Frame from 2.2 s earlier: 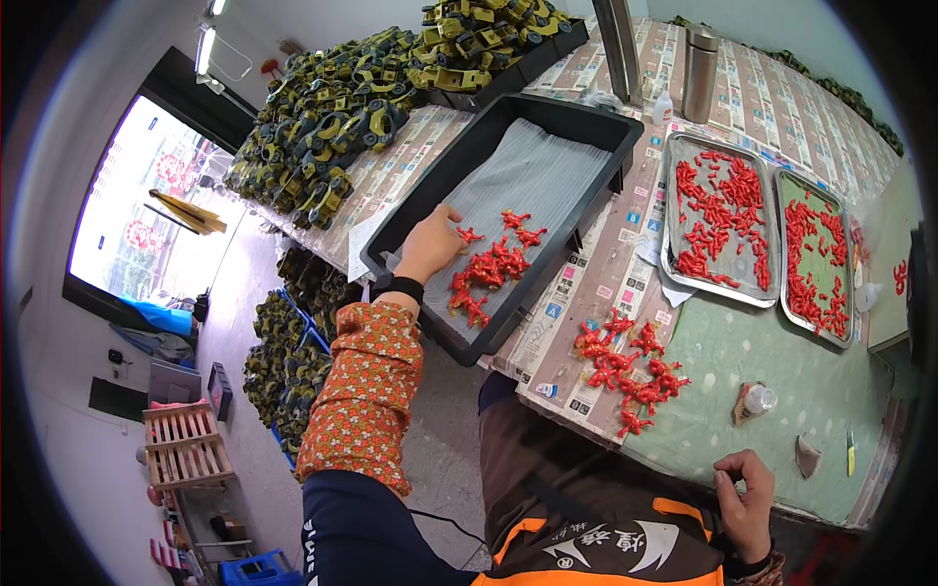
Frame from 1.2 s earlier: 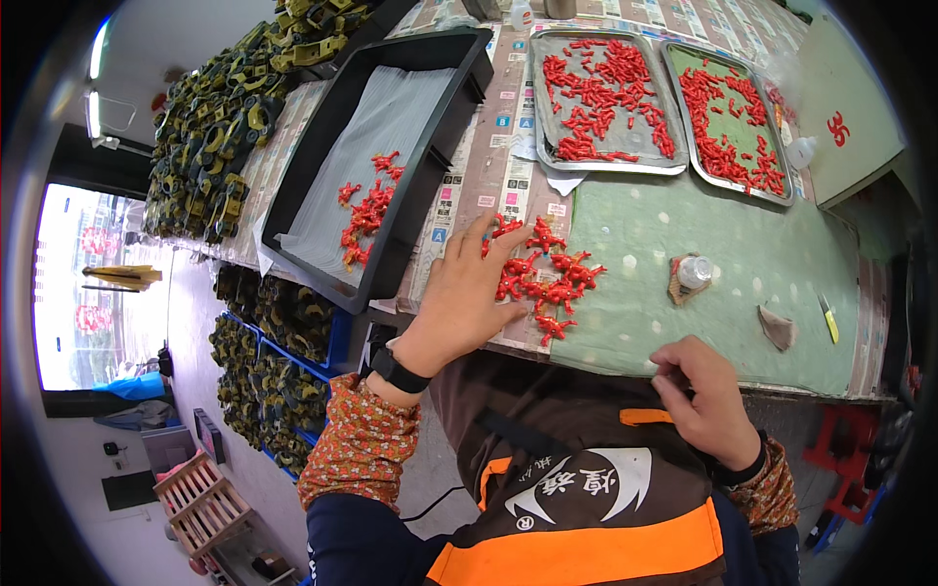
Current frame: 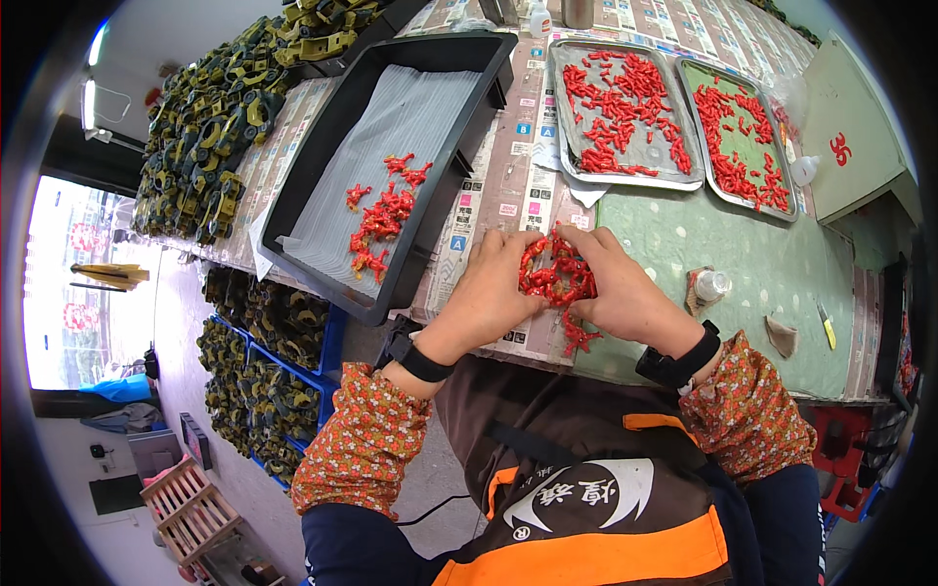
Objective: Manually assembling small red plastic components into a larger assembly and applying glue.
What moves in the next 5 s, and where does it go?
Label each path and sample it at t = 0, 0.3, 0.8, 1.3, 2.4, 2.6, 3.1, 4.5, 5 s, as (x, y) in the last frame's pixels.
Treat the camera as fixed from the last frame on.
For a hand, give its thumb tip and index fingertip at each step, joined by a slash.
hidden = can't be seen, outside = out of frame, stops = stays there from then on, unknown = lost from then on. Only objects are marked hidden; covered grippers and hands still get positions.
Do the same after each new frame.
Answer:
bunch of red toy figures: (555, 272) (554, 276) (534, 274) stops
red toy figure with yellow tail: hidden hidden hidden hidden (556, 320) (561, 332) (615, 428) (621, 455) (622, 456)
left hand: (539, 301)/(531, 232) (531, 306)/(531, 235) (516, 304)/(519, 250) (521, 303)/(497, 260) (550, 327)/(552, 326) (558, 340)/(557, 338) (614, 415)/(610, 424) (626, 456)/(623, 458) (626, 456)/(625, 457)
right hand: (577, 305)/(564, 226) (598, 299)/(581, 243) (573, 267)/(565, 249) (572, 265)/(578, 254) (582, 328)/(592, 322) (587, 339)/(593, 335) (633, 426)/(640, 422) (638, 461)/(646, 457) (638, 460)/(645, 459)

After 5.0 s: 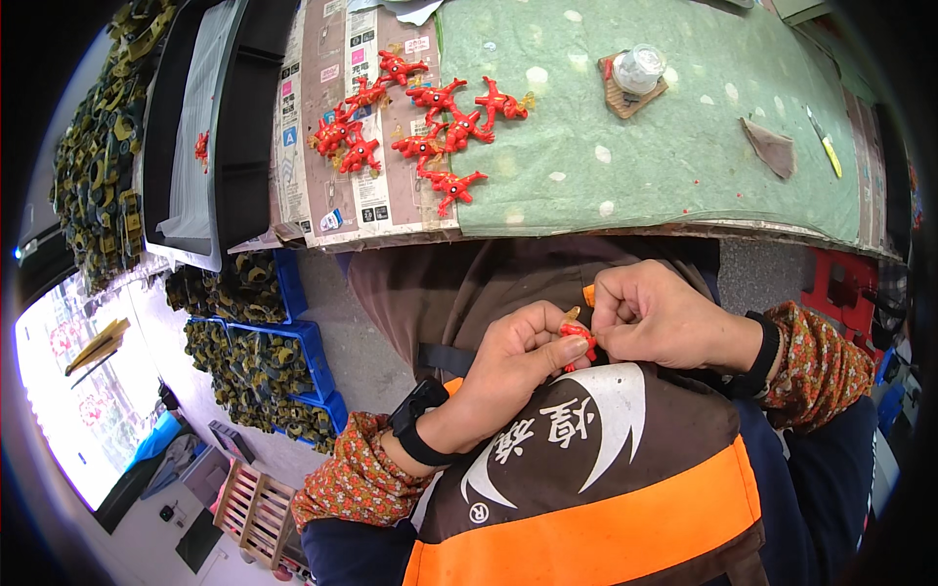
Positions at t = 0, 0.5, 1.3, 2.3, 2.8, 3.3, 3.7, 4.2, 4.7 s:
red toy figure with yellow tail: (576, 338) (578, 337) (578, 338) (561, 322) (561, 324) (562, 329) (563, 331) (563, 324) (501, 160)
left hand: (581, 339)/(582, 340) (585, 338)/(585, 338) (583, 339)/(584, 338) (562, 329)/(560, 315) (561, 332)/(561, 318) (562, 339)/(565, 324) (562, 339)/(564, 325) (561, 332)/(564, 317) (473, 243)/(412, 160)

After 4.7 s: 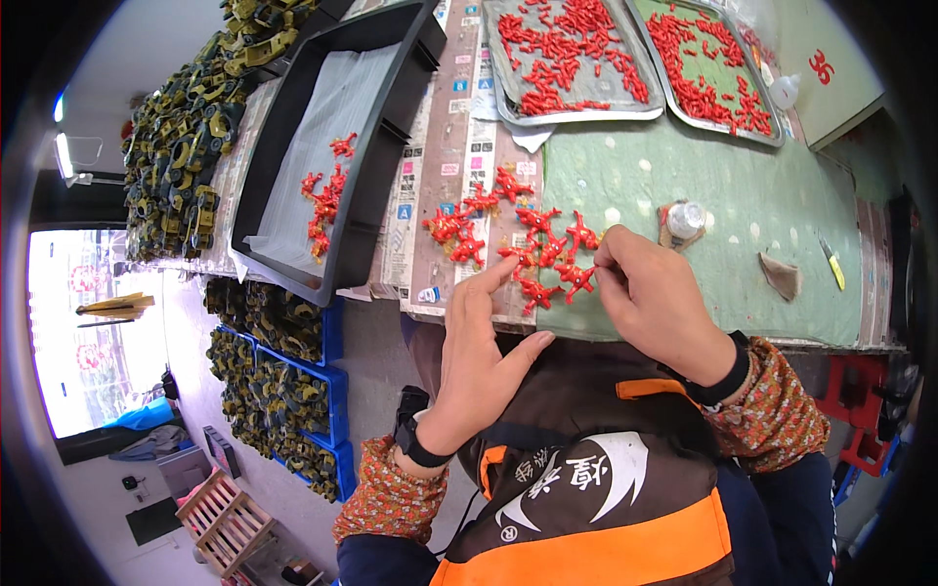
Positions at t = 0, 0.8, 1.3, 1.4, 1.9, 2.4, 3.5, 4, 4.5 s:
bunch of red toy figures: (510, 234) (526, 231) (534, 224) (537, 223) (512, 211) (311, 153) (323, 181) stops
left hand: (543, 337)/(511, 265) (527, 286)/(498, 178) (525, 270)/(526, 186) (520, 262)/(524, 190) (522, 239)/(504, 189) (313, 170)/(307, 142) (267, 247)/(271, 232) (264, 289)/(269, 277) (270, 327)/(274, 315)
right hand: (605, 275)/(610, 267) (574, 290)/(572, 199) (564, 265)/(561, 201) (558, 264)/(558, 200) (505, 245)/(516, 189) (303, 176)/(311, 135) (523, 193)/(509, 177) (370, 147)/(357, 135) (469, 228)/(456, 212)

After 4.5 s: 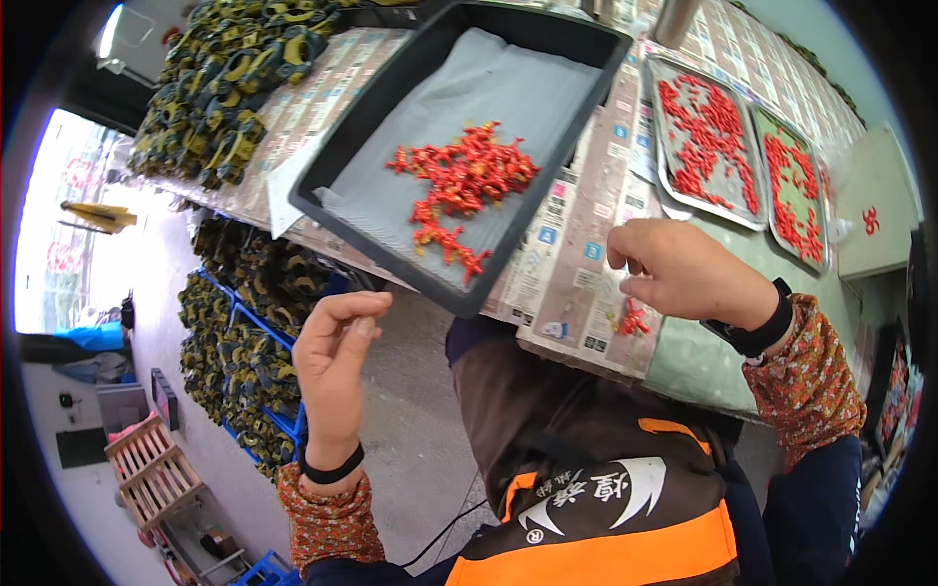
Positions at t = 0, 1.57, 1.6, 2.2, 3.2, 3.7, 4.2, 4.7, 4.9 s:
handful of red toy bodies: hidden (860, 261) (860, 261) hidden (835, 316) stops
red toy body: hidden hidden hidden hidden hidden (833, 328) (851, 332) (789, 426) (769, 426)
left hand: (366, 317)/(376, 304) (608, 313)/(593, 329) (608, 316)/(590, 329) (610, 318)/(586, 327) (621, 325)/(604, 339) (645, 311)/(641, 318) (728, 370)/(723, 361) (789, 408)/(783, 405) (768, 424)/(767, 413)
right hand: (634, 282)/(625, 263) (863, 291)/(873, 277) (860, 284)/(872, 269) (837, 242)/(850, 221) (832, 317)/(835, 309) (841, 339)/(842, 331) (848, 342)/(854, 341) (795, 433)/(807, 418) (789, 429)/(800, 412)

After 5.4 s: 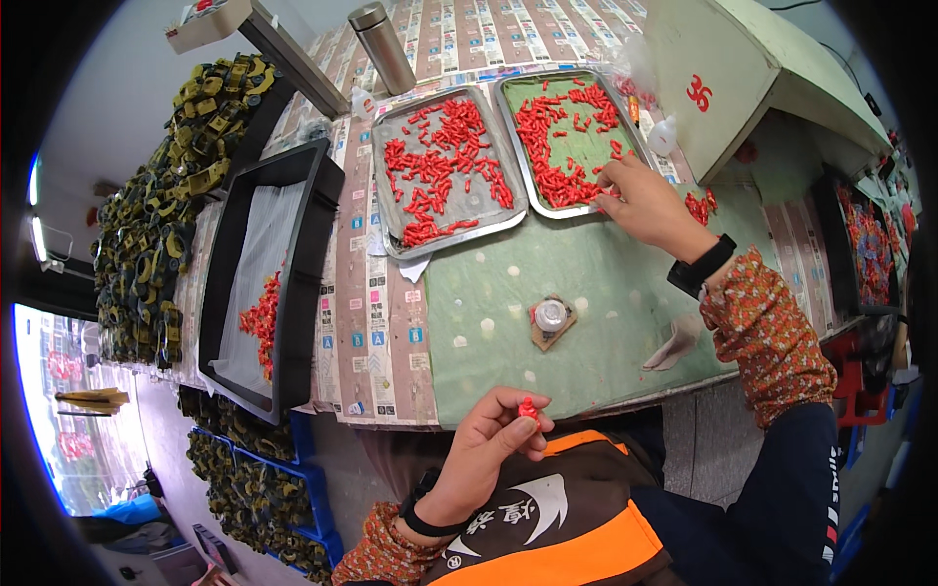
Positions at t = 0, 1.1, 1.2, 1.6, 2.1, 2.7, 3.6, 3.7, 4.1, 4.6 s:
red toy body: (528, 410) (524, 413) (527, 414) (527, 415) (527, 411) (547, 404) (517, 411) stops
handful of small red plastic legs: (604, 190) (609, 288) stops
small red plastic leg: hidden hidden hidden hidden (612, 285) (567, 404) (577, 347) (578, 337) (574, 311) (568, 312)
small beige cloth: (674, 343) (674, 343) (674, 343) (683, 330) (686, 325) (689, 317) stops
left hand: (528, 422)/(537, 401) (524, 420)/(534, 399) (528, 423)/(538, 401) (525, 422)/(536, 398) (527, 421)/(532, 401) (557, 414)/(554, 392) (530, 418)/(531, 393) (528, 417)/(529, 393) (516, 413)/(521, 387) (515, 413)/(521, 395)
right hand: (602, 199)/(606, 185) (627, 285)/(611, 269) (649, 278)/(640, 258) (683, 318)/(681, 307) (619, 278)/(620, 272) (574, 400)/(578, 402) (582, 355)/(581, 354) (585, 344)/(585, 343) (583, 312)/(586, 312) (581, 310)/(582, 307)

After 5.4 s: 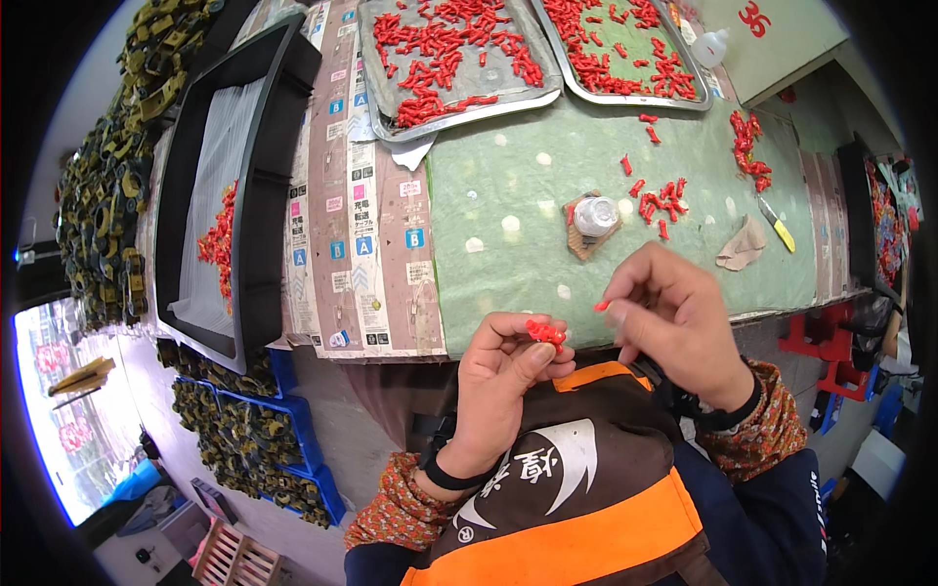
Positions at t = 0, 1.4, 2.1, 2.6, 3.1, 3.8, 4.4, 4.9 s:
red toy body: (545, 334) (554, 381) (559, 385) (558, 385) (559, 384) (557, 378) (547, 367) (550, 376)
small red plastic leg: (602, 306) (564, 383) (566, 387) (565, 388) (566, 387) (565, 380) (564, 359) (560, 368)
left hand: (543, 346)/(539, 320) (542, 379)/(546, 379) (541, 389)/(547, 381) (541, 392)/(549, 381) (541, 393)/(548, 381) (542, 384)/(550, 376) (539, 377)/(532, 364) (539, 376)/(539, 375)
right hand: (617, 305)/(622, 296) (568, 385)/(581, 379) (568, 388)/(582, 385) (570, 388)/(582, 385) (571, 387)/(581, 383) (571, 380)/(578, 377) (577, 369)/(579, 352) (572, 370)/(578, 364)

